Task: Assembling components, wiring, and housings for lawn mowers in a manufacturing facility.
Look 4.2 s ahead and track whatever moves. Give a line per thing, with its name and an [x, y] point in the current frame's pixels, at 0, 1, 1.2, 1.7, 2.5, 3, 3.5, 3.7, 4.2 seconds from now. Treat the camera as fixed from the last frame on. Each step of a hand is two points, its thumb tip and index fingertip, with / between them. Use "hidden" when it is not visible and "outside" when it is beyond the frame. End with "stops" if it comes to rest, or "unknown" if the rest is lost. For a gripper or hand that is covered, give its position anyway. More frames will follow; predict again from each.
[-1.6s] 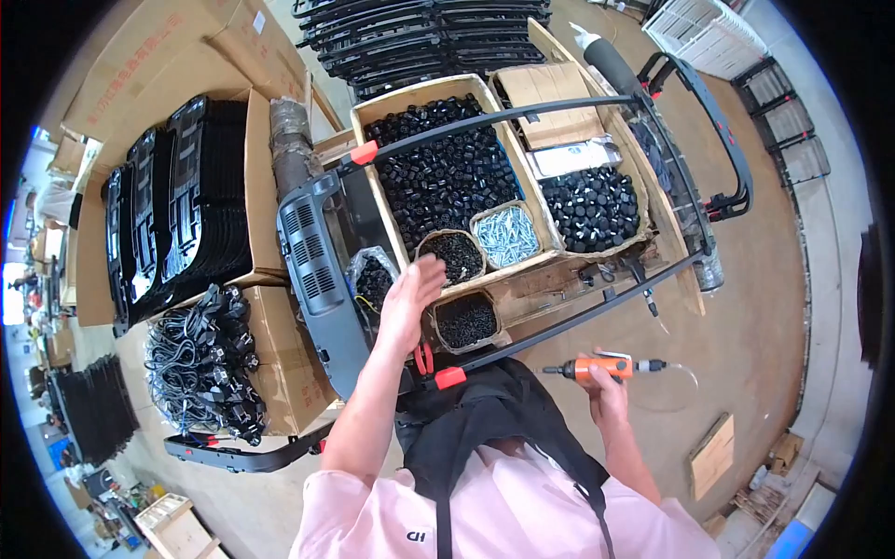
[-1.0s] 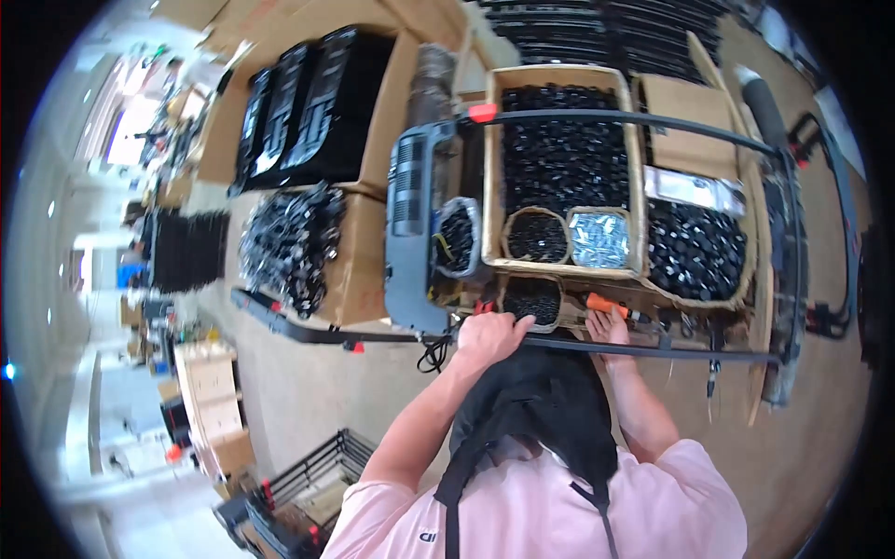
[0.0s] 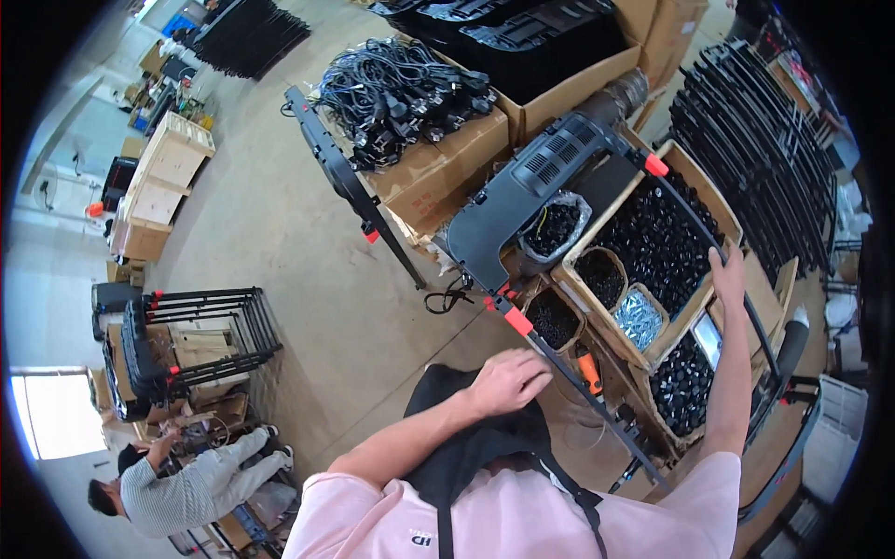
black tube frame with vented console housing: [524, 189] [411, 169] [302, 153] [261, 137] [344, 202] [364, 178] stops
left hand: [549, 384]/[547, 372] [442, 355]/[456, 360] [363, 336]/[375, 336] [240, 239]/[252, 235] [295, 175]/[297, 162] [315, 152]/[312, 147] [349, 368]/[348, 372] [342, 369]/[344, 374] [443, 395]/[447, 390]
right hand: [716, 249]/[725, 239] [737, 253]/[743, 244] [714, 338]/[745, 291] [322, 331]/[321, 305] [378, 299]/[379, 288] [390, 291]/[409, 291] [436, 384]/[444, 384] [452, 378]/[457, 380] [511, 380]/[515, 382]

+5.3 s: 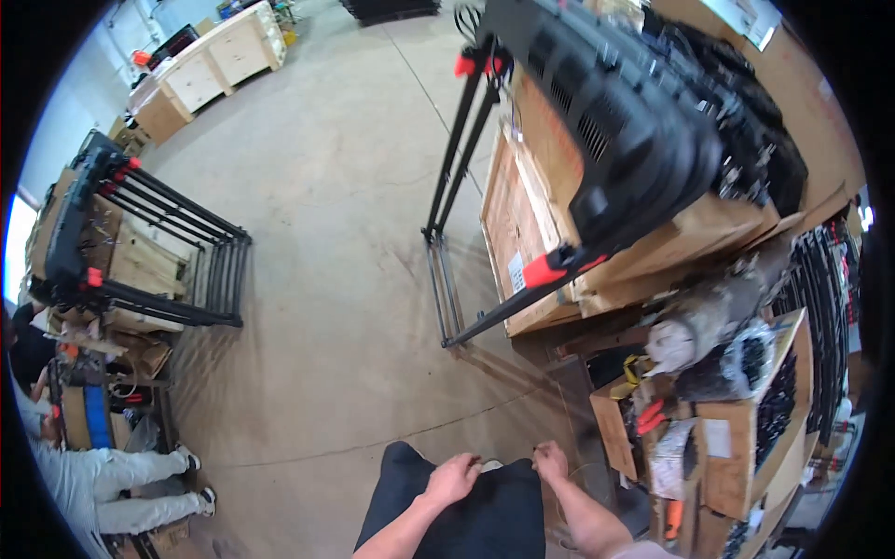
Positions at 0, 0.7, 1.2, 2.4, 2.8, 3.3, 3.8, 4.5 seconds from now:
left hand: [480, 467]/[477, 458] [527, 452]/[519, 441] [552, 337]/[543, 340] [505, 42]/[488, 51] [479, 43]/[465, 49] [468, 20]/[454, 18] [490, 127]/[467, 126] [536, 429]/[524, 392]
right hand: [538, 451]/[538, 452] [718, 444]/[715, 441] [695, 438]/[692, 437] [656, 429]/[653, 426] [631, 439]/[629, 437] [618, 488]/[611, 484] outside unknown

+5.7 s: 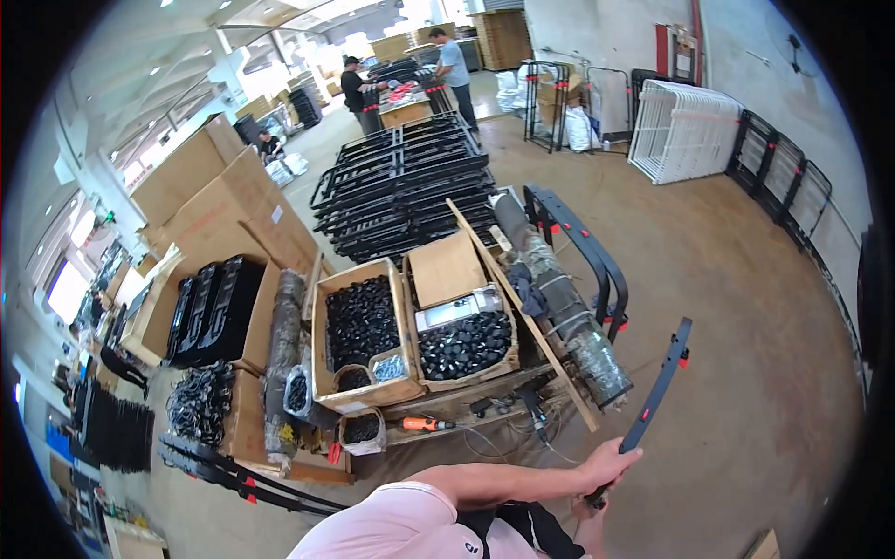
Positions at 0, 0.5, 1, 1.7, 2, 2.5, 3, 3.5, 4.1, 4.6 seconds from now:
bare black tube frame with red clips: [650, 405] [600, 352] [433, 365] [430, 379] [432, 384] [431, 375] stops
black pneumatic drill: [533, 405] [533, 405] [533, 405] [533, 405] [546, 405] [534, 402] [604, 409] [606, 370] stops
left hand: [640, 448]/[628, 456] [458, 428]/[459, 430] [287, 425]/[293, 432] [273, 429]/[266, 428] [261, 419]/[250, 416] [414, 366]/[418, 363] [580, 336]/[587, 339] [615, 341]/[616, 349] [613, 352]/[614, 359] [622, 349]/[622, 357]
right hand: [599, 496]/[581, 491] [630, 455]/[608, 456] [644, 369]/[639, 380] [550, 407]/[551, 398] [533, 417]/[547, 409] [529, 412]/[538, 413] [595, 418]/[600, 433] [594, 369]/[608, 387] [591, 384]/[602, 394] [598, 388]/[602, 394]

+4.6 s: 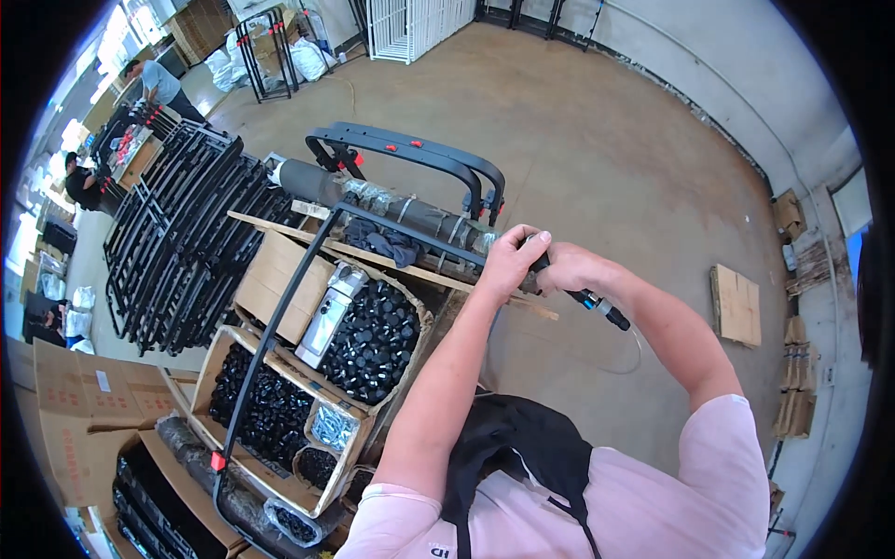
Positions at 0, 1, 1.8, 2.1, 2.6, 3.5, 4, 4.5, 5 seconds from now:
black pneumatic drill: [548, 266] [316, 170] [327, 178] [320, 177] [291, 189] [278, 490] [277, 484] [273, 481] [270, 480]
left hand: [546, 235]/[547, 241] [301, 149]/[311, 156] [312, 157]/[317, 163] [312, 157]/[304, 172] [296, 317]/[312, 312] [263, 487]/[279, 494] [260, 480]/[275, 486] [257, 475]/[269, 484] [255, 473]/[266, 483]
right hand: [544, 284]/[548, 285] [317, 183]/[328, 182] [328, 193]/[339, 193] [332, 194]/[337, 196] [295, 206]/[300, 203] [305, 501]/[278, 483] [300, 494]/[278, 477] [296, 490]/[270, 470] [292, 489]/[269, 476]

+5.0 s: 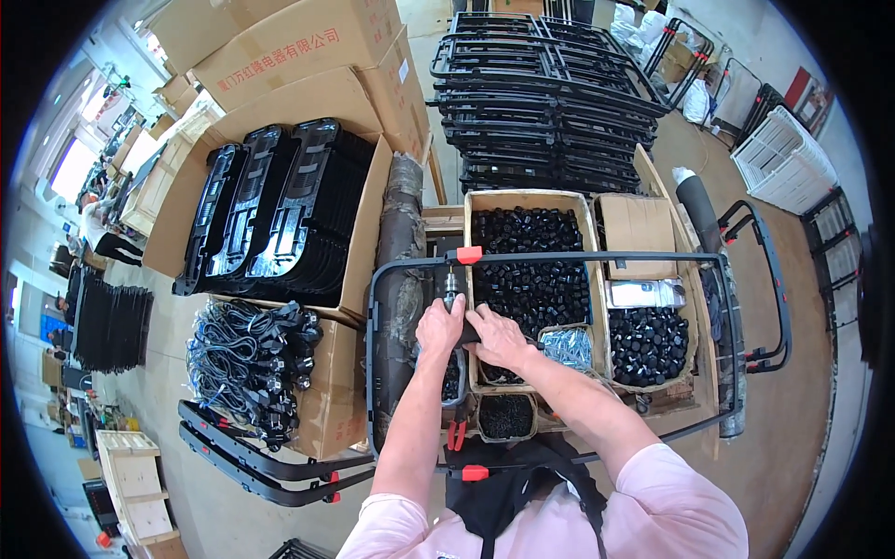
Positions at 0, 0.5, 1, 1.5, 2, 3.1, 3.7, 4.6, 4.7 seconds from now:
black pneumatic drill: [457, 316] [457, 319] [456, 325] [473, 324] [475, 321] [477, 315] [472, 326] [481, 521] [476, 519]
left hand: [461, 297]/[443, 311] [461, 303]/[443, 316] [460, 310]/[442, 324] [476, 308]/[459, 323] [479, 304]/[460, 317] [482, 299]/[462, 311] [479, 309]/[457, 319] [483, 512]/[478, 511] [475, 508]/[473, 509]
right hand: [472, 346]/[472, 316] [469, 352]/[469, 324] [471, 359]/[472, 332] [487, 357]/[495, 328] [492, 351]/[496, 319] [490, 347]/[491, 323] [488, 358]/[487, 332] [498, 542]/[494, 517] [493, 542]/[488, 516]

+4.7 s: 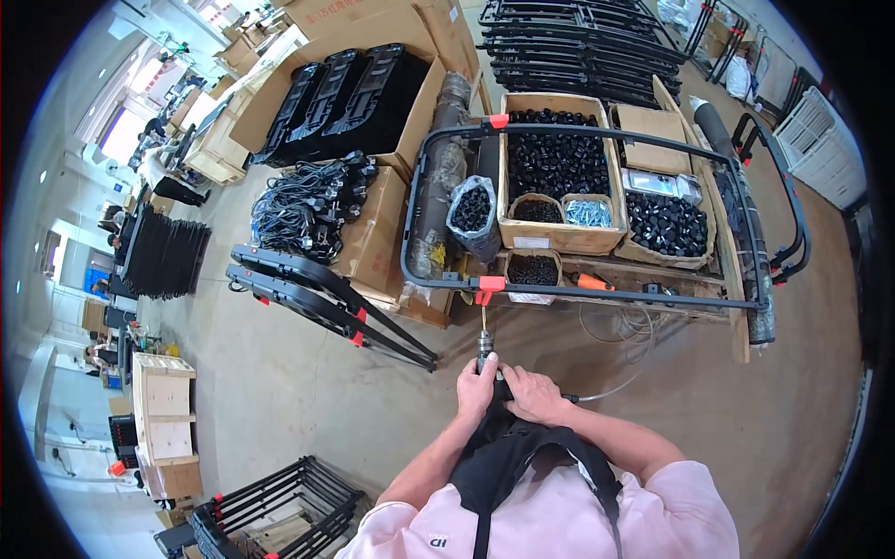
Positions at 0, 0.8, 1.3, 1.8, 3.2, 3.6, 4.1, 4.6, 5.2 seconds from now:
black pneumatic drill: [494, 373] [482, 351] [482, 347] [480, 347] [495, 355] [492, 351] [495, 344] [496, 350] [506, 376]
left hand: [493, 356]/[492, 366] [484, 331]/[481, 345] [486, 325]/[480, 338] [485, 328]/[480, 338] [498, 338]/[496, 351] [497, 332]/[493, 343] [501, 325]/[493, 335] [502, 332]/[494, 341] [512, 357]/[508, 369]
right hand: [508, 406]/[506, 367] [492, 381]/[501, 352] [491, 375]/[499, 341] [489, 378]/[492, 356] [506, 389]/[512, 355] [504, 384]/[513, 348] [506, 375]/[512, 341] [508, 381]/[510, 362] [518, 406]/[520, 378]

